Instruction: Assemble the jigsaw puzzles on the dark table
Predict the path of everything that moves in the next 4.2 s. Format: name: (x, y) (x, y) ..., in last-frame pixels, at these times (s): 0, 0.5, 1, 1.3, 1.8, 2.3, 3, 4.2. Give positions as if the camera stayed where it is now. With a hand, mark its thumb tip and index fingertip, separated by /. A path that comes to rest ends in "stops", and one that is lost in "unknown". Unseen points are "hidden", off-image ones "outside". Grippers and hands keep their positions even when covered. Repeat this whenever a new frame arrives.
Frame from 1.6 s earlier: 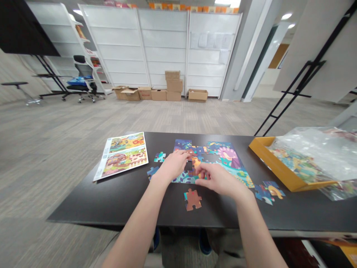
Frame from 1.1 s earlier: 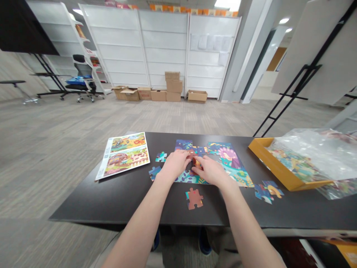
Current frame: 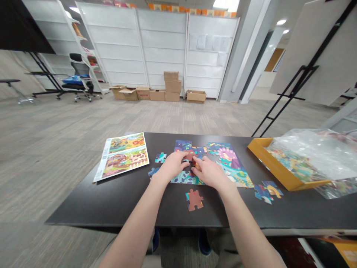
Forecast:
left hand: (188, 163)/(191, 157) (186, 165)/(187, 160) (186, 166)/(184, 160) (186, 166)/(183, 162) (186, 165)/(183, 161) (188, 162)/(188, 157) (188, 160)/(187, 154) (192, 159)/(192, 151)
right hand: (193, 168)/(194, 160) (194, 168)/(194, 160) (194, 168)/(195, 160) (194, 167)/(195, 159) (194, 168)/(194, 160) (194, 168)/(195, 161) (194, 168)/(195, 161) (201, 161)/(196, 157)

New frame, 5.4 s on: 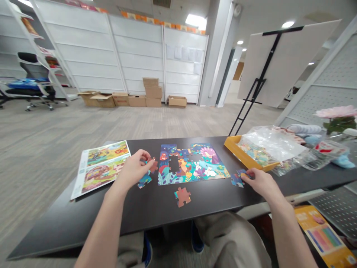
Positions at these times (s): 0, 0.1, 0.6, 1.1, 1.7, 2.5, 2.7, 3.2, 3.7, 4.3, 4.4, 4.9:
brown puzzle piece with blue leaf pattern: (152, 165) (146, 167) (139, 173) (141, 171) (137, 167) (131, 160) (131, 163) (132, 175) (135, 185) stops
dark blue and yellow puzzle piece: (243, 174) (242, 173) (213, 147) (180, 145) (178, 147) stops
turquoise puzzle piece: (146, 163) (146, 163) (146, 163) (146, 163) (146, 163) (146, 163) (146, 163) (146, 163) (146, 163) (146, 163) (146, 163) (152, 159)
left hand: (155, 161)/(149, 159) (149, 162)/(145, 158) (140, 167)/(144, 166) (142, 165)/(142, 168) (147, 164)/(147, 167) (130, 155)/(131, 154) (127, 159)/(130, 159) (133, 169)/(138, 171) (148, 167)/(151, 160) (146, 168)/(148, 157) (146, 168)/(149, 159) (150, 157)/(151, 150)
right hand: (242, 175)/(246, 176) (243, 174)/(246, 171) (214, 147)/(215, 145) (181, 144)/(183, 141) (180, 147)/(182, 143) (178, 145)/(178, 141) (177, 139)/(178, 137) (175, 136)/(177, 136) (177, 136)/(177, 136) (174, 141)/(174, 141) (174, 141)/(174, 141) (168, 144)/(168, 144)

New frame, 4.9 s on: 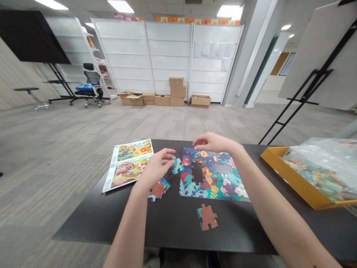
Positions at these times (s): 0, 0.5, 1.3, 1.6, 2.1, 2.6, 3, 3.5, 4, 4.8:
turquoise puzzle piece: (177, 165) (187, 160) (215, 149) (215, 155) (218, 166) (218, 168) (218, 168) (221, 162) (215, 152) (212, 150)
left hand: (174, 162)/(175, 154) (181, 160)/(180, 150) (180, 171)/(183, 168) (180, 171)/(182, 169) (181, 172)/(182, 169) (181, 171)/(182, 169) (181, 171)/(182, 169) (182, 171)/(182, 169) (165, 166)/(166, 164) (159, 191)/(164, 187)
right hand: (195, 149)/(193, 148) (187, 157)/(185, 156) (217, 146)/(209, 146) (219, 155)/(212, 152) (220, 165)/(216, 161) (220, 167)/(216, 163) (220, 167)/(216, 162) (223, 161)/(219, 157) (216, 149)/(215, 148) (210, 147)/(212, 147)

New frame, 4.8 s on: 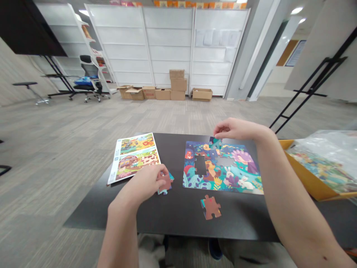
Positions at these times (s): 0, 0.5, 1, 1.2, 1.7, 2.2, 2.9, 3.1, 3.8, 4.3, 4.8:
brown puzzle piece with turquoise edge: (211, 207) (211, 207) (213, 209) (210, 207) (210, 184) (194, 161) (201, 160) (200, 160) (201, 166) (201, 167) (196, 155)
brown puzzle piece with blue leaf pattern: (165, 183) (175, 201) stops
turquoise puzzle piece: (216, 143) (217, 142) (221, 142) (221, 142) (222, 143) (220, 148) (221, 152) (222, 152) stops
left hand: (163, 183)/(167, 179) (176, 201)/(178, 192) (210, 228)/(209, 208) (204, 217)/(204, 202) (208, 187)/(204, 182) (193, 160)/(189, 159) (198, 157)/(193, 157) (196, 158)/(192, 157) (197, 165)/(199, 163) (195, 166)/(200, 164) (191, 155)/(193, 153)
right hand: (214, 140)/(216, 140) (217, 138)/(218, 138) (221, 137)/(221, 138) (221, 137)/(222, 138) (222, 138)/(222, 139) (220, 144)/(219, 144) (219, 147)/(218, 148) (221, 148)/(219, 147) (223, 145)/(222, 144) stops

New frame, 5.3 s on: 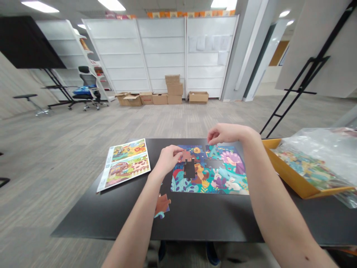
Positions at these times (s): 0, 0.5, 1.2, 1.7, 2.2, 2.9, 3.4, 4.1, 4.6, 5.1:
turquoise puzzle piece: (213, 151) (213, 151) (213, 150) (212, 150) (215, 142) (217, 174) (213, 198) (212, 206) stops
dark blue patterned puzzle piece: hidden hidden hidden hidden hidden hidden (274, 203) (274, 203) (274, 202) (250, 189)
left hand: (180, 155)/(184, 153) (183, 158)/(188, 158) (184, 159)/(189, 159) (185, 160)/(189, 160) (188, 167)/(190, 161) (188, 166)/(191, 166) (186, 165)/(190, 165) (201, 174)/(203, 175) (173, 165)/(174, 166) (177, 167)/(179, 169)
right hand: (210, 146)/(210, 145) (209, 145)/(210, 145) (209, 146)/(210, 145) (210, 145)/(210, 145) (213, 137)/(213, 137) (217, 171)/(217, 173) (213, 190)/(213, 191) (266, 197)/(265, 188) (277, 209)/(274, 198) (254, 195)/(258, 190)

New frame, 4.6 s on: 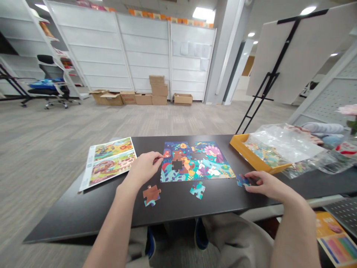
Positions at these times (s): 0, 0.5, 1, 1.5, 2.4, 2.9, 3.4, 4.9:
brown puzzle piece with blue leaf pattern: (152, 195) (152, 195) (152, 195) (153, 194) (175, 160) (177, 163) stops
dark blue patterned puzzle piece: (243, 181) (225, 170) (178, 164) (186, 158) (200, 158) (201, 160) (203, 158) (195, 152)
left hand: (161, 159)/(163, 160) (165, 160)/(167, 162) (164, 163)/(168, 163) (150, 206)/(149, 188) (173, 160)/(177, 157) (177, 169)/(178, 158) (178, 169)/(178, 162) (178, 169)/(178, 162)
right hand: (245, 186)/(244, 179) (227, 174)/(231, 171) (184, 163)/(184, 160) (191, 158)/(192, 157) (204, 160)/(204, 158) (204, 161)/(204, 160) (206, 158)/(206, 157) (194, 157)/(193, 154)

